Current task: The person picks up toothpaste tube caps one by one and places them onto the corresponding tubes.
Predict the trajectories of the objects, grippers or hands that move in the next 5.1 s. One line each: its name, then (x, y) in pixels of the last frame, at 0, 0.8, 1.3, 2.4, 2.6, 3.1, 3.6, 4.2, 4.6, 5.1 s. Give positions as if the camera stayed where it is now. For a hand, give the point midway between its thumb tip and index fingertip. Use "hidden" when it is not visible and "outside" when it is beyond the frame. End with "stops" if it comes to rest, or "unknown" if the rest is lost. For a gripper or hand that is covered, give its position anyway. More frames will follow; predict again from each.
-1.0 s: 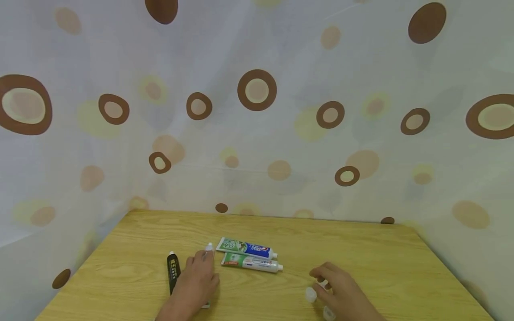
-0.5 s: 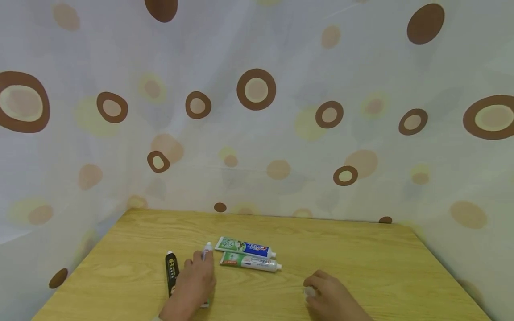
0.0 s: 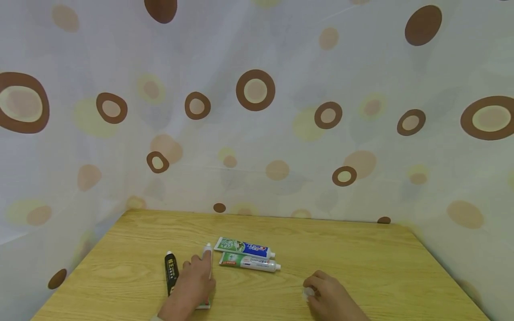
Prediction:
green and silver toothpaste tube: (206, 272) (201, 270) (201, 262) (216, 260) (220, 260) (234, 260) (247, 262) (253, 264) (258, 267) (260, 270)
white toothpaste cap: (308, 292) (310, 289) (313, 284) (312, 276) (312, 273) (312, 271) (308, 271) (304, 268) (299, 268) (296, 269)
left hand: (220, 262) (213, 253) (218, 249) (239, 248) (237, 252) (247, 253) (257, 258) (264, 266) (267, 268) (269, 268)
right hand: (308, 288) (308, 284) (311, 277) (310, 262) (312, 262) (314, 259) (310, 262) (307, 259) (303, 260) (298, 261)

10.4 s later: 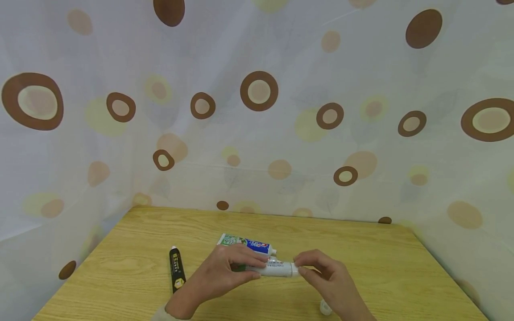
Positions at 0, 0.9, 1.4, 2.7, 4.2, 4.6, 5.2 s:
right hand: (300, 260) (299, 261) (300, 260) (299, 261) (300, 262) (304, 258) (315, 253)

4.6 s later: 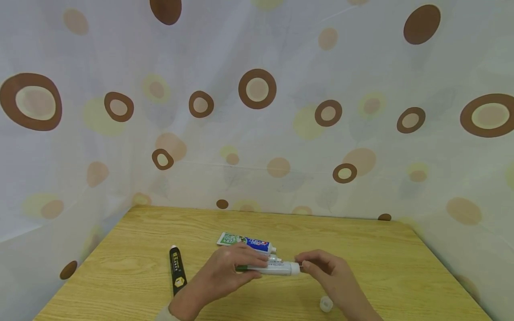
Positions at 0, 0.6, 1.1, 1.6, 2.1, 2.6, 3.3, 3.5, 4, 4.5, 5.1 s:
green and silver toothpaste tube: (263, 268) (258, 266) (253, 267) (252, 272) (249, 275) (247, 275) stops
white toothpaste cap: (296, 268) (290, 267) (283, 268) (281, 274) (278, 276) (276, 278) (274, 272) stops
white toothpaste cap: (326, 304) (326, 304) (326, 304) (326, 304) (325, 302) (324, 304) (323, 300) (325, 296) (323, 286) (323, 281) (324, 276)
left hand: (270, 266) (267, 266) (263, 265) (263, 270) (261, 272) (258, 273) (250, 265) (241, 256) (216, 240) (199, 238) (192, 247)
right hand: (303, 256) (314, 250) (318, 258) (320, 279) (321, 292) (322, 301) (323, 297) (325, 292) (322, 281) (321, 277) (320, 267)

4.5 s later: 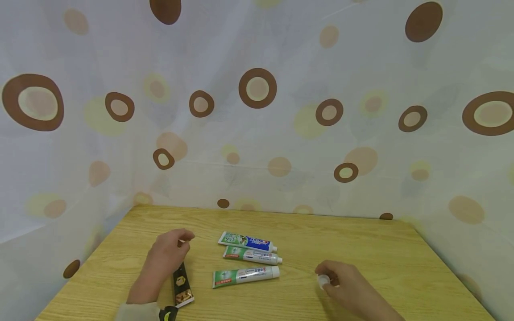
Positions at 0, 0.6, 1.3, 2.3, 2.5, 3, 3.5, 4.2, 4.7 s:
black toothpaste tube: (180, 276) (180, 277) (178, 277) (174, 266) (173, 263) (181, 242) (198, 237) (222, 244) (233, 251)
white toothpaste cap: (324, 281) (324, 276) (325, 274) (325, 274) (324, 274) (325, 273) (324, 273) (322, 267) (323, 266)
left hand: (200, 237) (193, 246) (197, 259) (195, 247) (194, 243) (203, 229) (218, 231) (235, 240) (243, 250)
right hand: (321, 277) (321, 267) (321, 264) (320, 265) (320, 265) (320, 264) (319, 265) (318, 259) (318, 258)

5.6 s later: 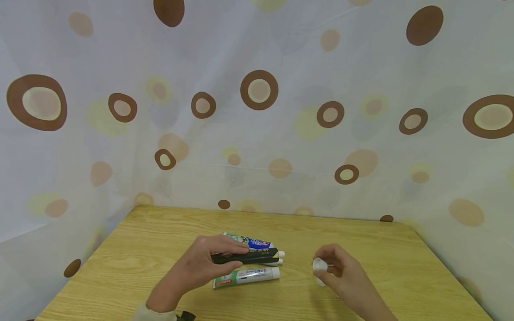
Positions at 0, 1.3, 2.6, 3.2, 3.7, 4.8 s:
black toothpaste tube: (244, 257) (258, 269) (261, 271) (262, 271) hidden (262, 271)
white toothpaste cap: (320, 266) (304, 271) stops
left hand: (252, 254) (266, 268) stops
right hand: (317, 258) (303, 264) (301, 265) (303, 264) stops

